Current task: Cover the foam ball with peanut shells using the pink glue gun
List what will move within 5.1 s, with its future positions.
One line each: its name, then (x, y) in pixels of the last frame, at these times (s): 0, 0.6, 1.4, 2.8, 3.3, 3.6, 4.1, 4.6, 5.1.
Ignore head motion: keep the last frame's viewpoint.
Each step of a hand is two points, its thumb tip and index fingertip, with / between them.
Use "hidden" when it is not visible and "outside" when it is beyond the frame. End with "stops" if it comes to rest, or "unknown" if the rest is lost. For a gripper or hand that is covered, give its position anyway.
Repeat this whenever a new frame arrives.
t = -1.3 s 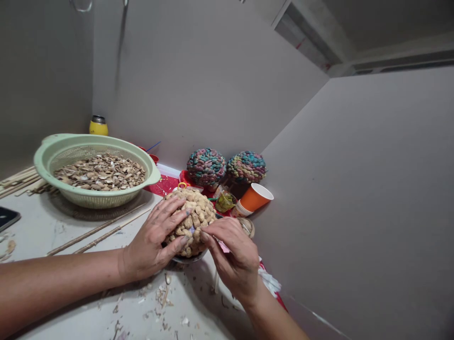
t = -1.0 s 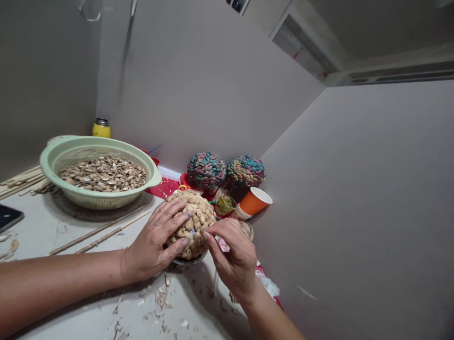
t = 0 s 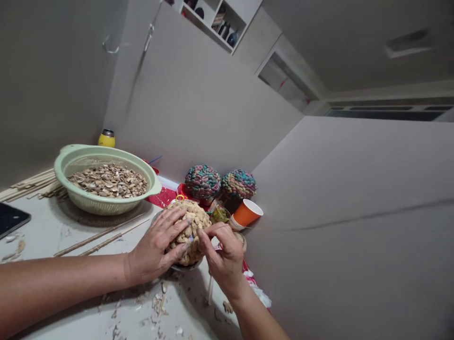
right hand: (202, 231)/(203, 242) (200, 232)/(201, 243) (202, 234)/(201, 246) (205, 241)/(204, 248) stops

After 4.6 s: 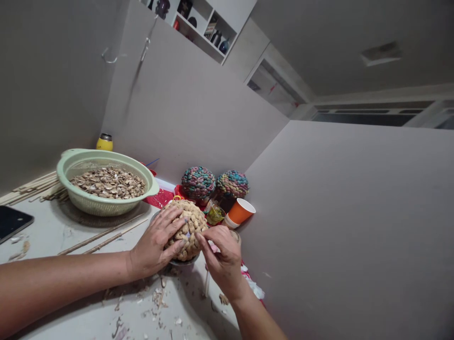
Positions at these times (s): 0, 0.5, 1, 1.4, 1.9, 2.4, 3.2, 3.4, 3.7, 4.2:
left hand: (180, 239)/(191, 218) (180, 239)/(191, 217) (181, 240)/(190, 218) (181, 240)/(191, 218) (181, 240)/(191, 218) (181, 240)/(191, 218) (181, 240)/(191, 218) (181, 240)/(191, 218) (181, 241)/(191, 218) (177, 221)/(186, 200)
right hand: (201, 235)/(200, 241) (202, 235)/(201, 241) (200, 233)/(200, 241) (200, 232)/(200, 240) (199, 233)/(200, 241) (202, 233)/(203, 242) (202, 232)/(202, 241) (203, 232)/(202, 241) (200, 233)/(200, 242) (234, 242)/(232, 255)

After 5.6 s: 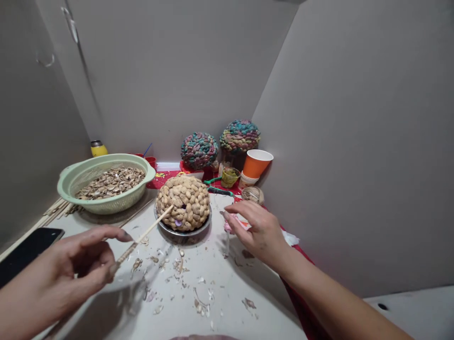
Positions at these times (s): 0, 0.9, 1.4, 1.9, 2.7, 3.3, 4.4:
wooden stick with pale tip: (122, 258) (157, 247) (169, 241) (175, 232) (167, 233) (168, 242) (177, 242)
left hand: (122, 261)/(127, 241) (164, 251)/(160, 249) (191, 222)/(188, 217) (191, 214)/(189, 207) (188, 215)/(182, 207) (187, 222)/(177, 218) (117, 196)/(113, 190)
right hand: (227, 215)/(225, 214) (213, 209)/(208, 203) (211, 208)/(206, 202) (212, 206)/(206, 200) (191, 185)/(195, 169) (191, 188)/(195, 171) (240, 227)/(244, 226)

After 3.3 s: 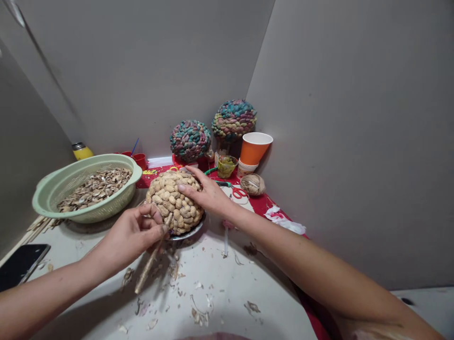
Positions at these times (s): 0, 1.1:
wooden stick with pale tip: (155, 253) (166, 250)
left hand: (171, 231)/(160, 226) (90, 209)/(89, 202)
right hand: (177, 188)/(183, 167) (238, 222)/(243, 220)

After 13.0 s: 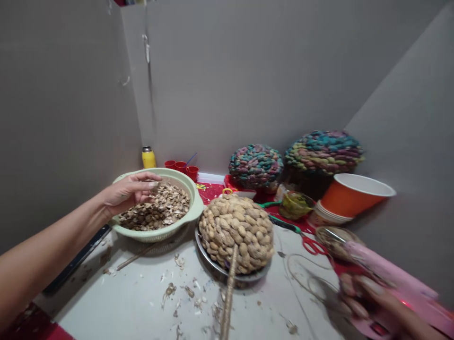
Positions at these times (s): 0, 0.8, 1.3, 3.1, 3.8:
pink glue gun: hidden (409, 294) outside (412, 264) (420, 279)
peanut shell: (154, 186) (201, 232) (284, 255) (334, 251) (329, 264)
left hand: (158, 188)/(160, 180) (204, 237)/(202, 223) (300, 259)/(277, 231) (358, 275)/(321, 246) (367, 307)/(315, 254)

